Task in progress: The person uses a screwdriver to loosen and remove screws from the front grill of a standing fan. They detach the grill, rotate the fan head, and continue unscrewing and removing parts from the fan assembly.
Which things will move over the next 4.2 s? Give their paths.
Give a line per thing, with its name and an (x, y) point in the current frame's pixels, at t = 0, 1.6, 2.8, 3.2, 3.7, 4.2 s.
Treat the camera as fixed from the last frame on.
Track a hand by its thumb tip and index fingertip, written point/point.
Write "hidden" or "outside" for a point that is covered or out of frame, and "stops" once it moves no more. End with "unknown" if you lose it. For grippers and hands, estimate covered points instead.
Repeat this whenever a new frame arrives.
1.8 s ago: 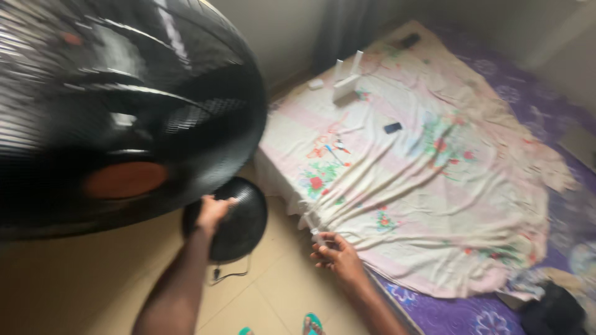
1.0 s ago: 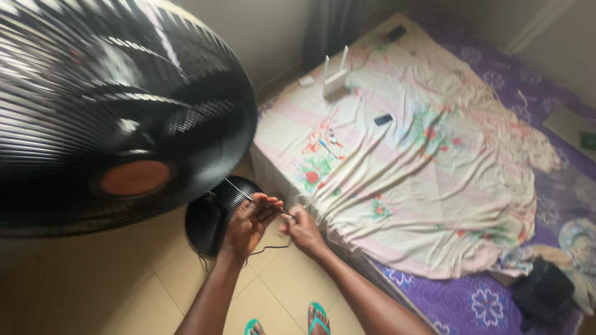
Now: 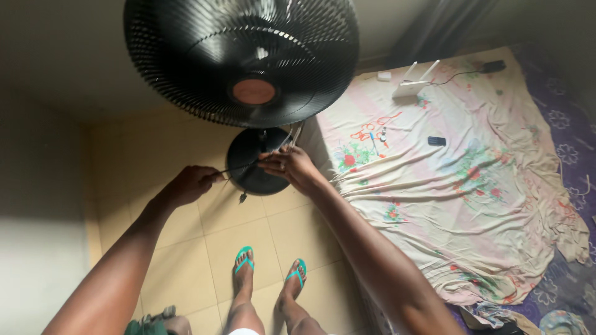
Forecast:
clear-handled screwdriver: (294, 138) hidden (151, 35) (108, 8) outside outside
black fan power cord: (237, 167) (97, 102) (92, 129) (27, 73) outside outside
left hand: (213, 180)/(221, 178) (120, 110)/(119, 99) (129, 160)/(134, 168) (1, 119)/(5, 130) outside outside

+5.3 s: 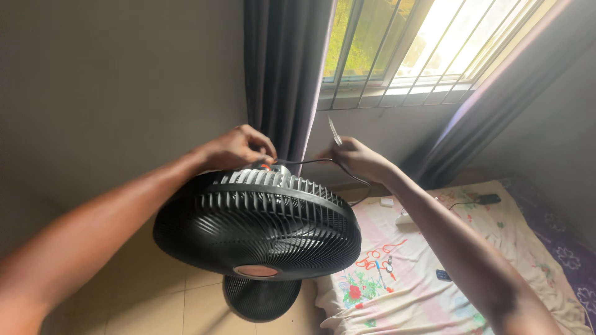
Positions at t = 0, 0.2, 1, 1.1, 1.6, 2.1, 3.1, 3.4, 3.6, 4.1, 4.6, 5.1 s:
black standing fan: (259, 240) (259, 240) (259, 240) (259, 240) (259, 240) (259, 240) (259, 240) (259, 240) (250, 226) (250, 224) (249, 230) (248, 259)
clear-handled screwdriver: (335, 133) (291, 111) (365, 105) (359, 129) (368, 144) (356, 125) (390, 186) (345, 175) (306, 159) (303, 157) (308, 167) (290, 188)
black fan power cord: (317, 161) (280, 152) (275, 118) (280, 132) (233, 201) (181, 152) (281, 191) (243, 189) (223, 197) (229, 153) (255, 174) (239, 196)
left hand: (272, 163)/(273, 161) (269, 156)/(272, 152) (225, 136)/(238, 130) (238, 140)/(249, 134) (226, 189)/(236, 187) (186, 140)/(196, 144) (257, 187)/(252, 190) (218, 191)/(239, 190) (208, 200)/(232, 197) (212, 153)/(228, 153) (286, 177)/(292, 175) (272, 172)/(274, 192)
right hand: (326, 159)/(322, 162) (287, 146)/(290, 148) (352, 128)/(358, 129) (349, 148)/(356, 149) (355, 165)/(358, 170) (341, 147)/(345, 148) (362, 201)/(365, 196) (321, 175)/(333, 172) (284, 161)/(303, 160) (284, 160)/(296, 168) (291, 171)/(301, 173) (265, 190)/(284, 191)

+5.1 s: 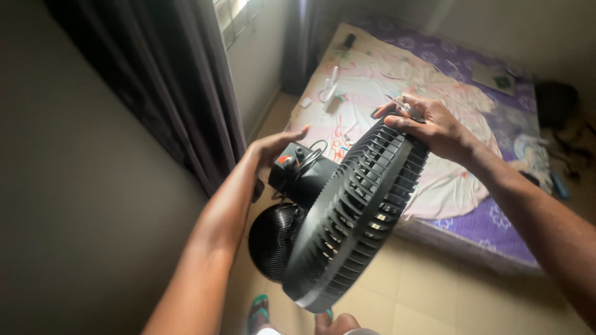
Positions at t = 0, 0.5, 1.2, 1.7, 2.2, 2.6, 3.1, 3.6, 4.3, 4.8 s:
black standing fan: (343, 205) (332, 222) (327, 214) (344, 190) stops
clear-handled screwdriver: (402, 105) (393, 132) (400, 123) (518, 125) (487, 138) (449, 154) (406, 147) hidden hidden hidden
left hand: (302, 133)/(308, 148) (282, 177)/(287, 182) (271, 157)/(278, 171) (362, 102)/(359, 101) (546, 105)/(511, 93) (453, 97)/(433, 107) (397, 110)/(391, 123) (442, 129)/(429, 118) (424, 189)/(392, 122) (398, 243)/(362, 171)
right hand: (390, 123)/(382, 117) (377, 145)/(378, 133) (388, 131)/(400, 138) (505, 142)/(495, 155) (494, 153)/(477, 147) (448, 153)/(443, 152) (407, 149)/(407, 149) (404, 101)/(391, 109) (439, 51)/(385, 76) (449, 84)/(400, 99)

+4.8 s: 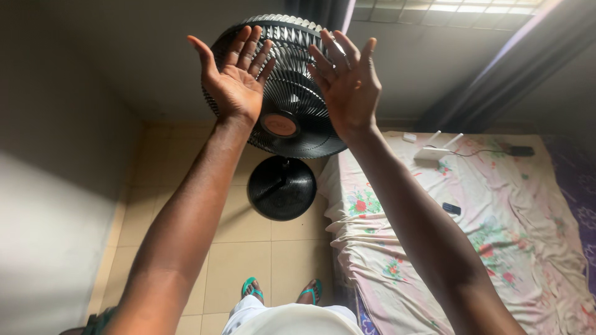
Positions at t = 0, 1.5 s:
left hand: (191, 48)/(249, 32) (211, 78)/(208, 63)
right hand: (375, 48)/(336, 34) (311, 100)/(319, 57)

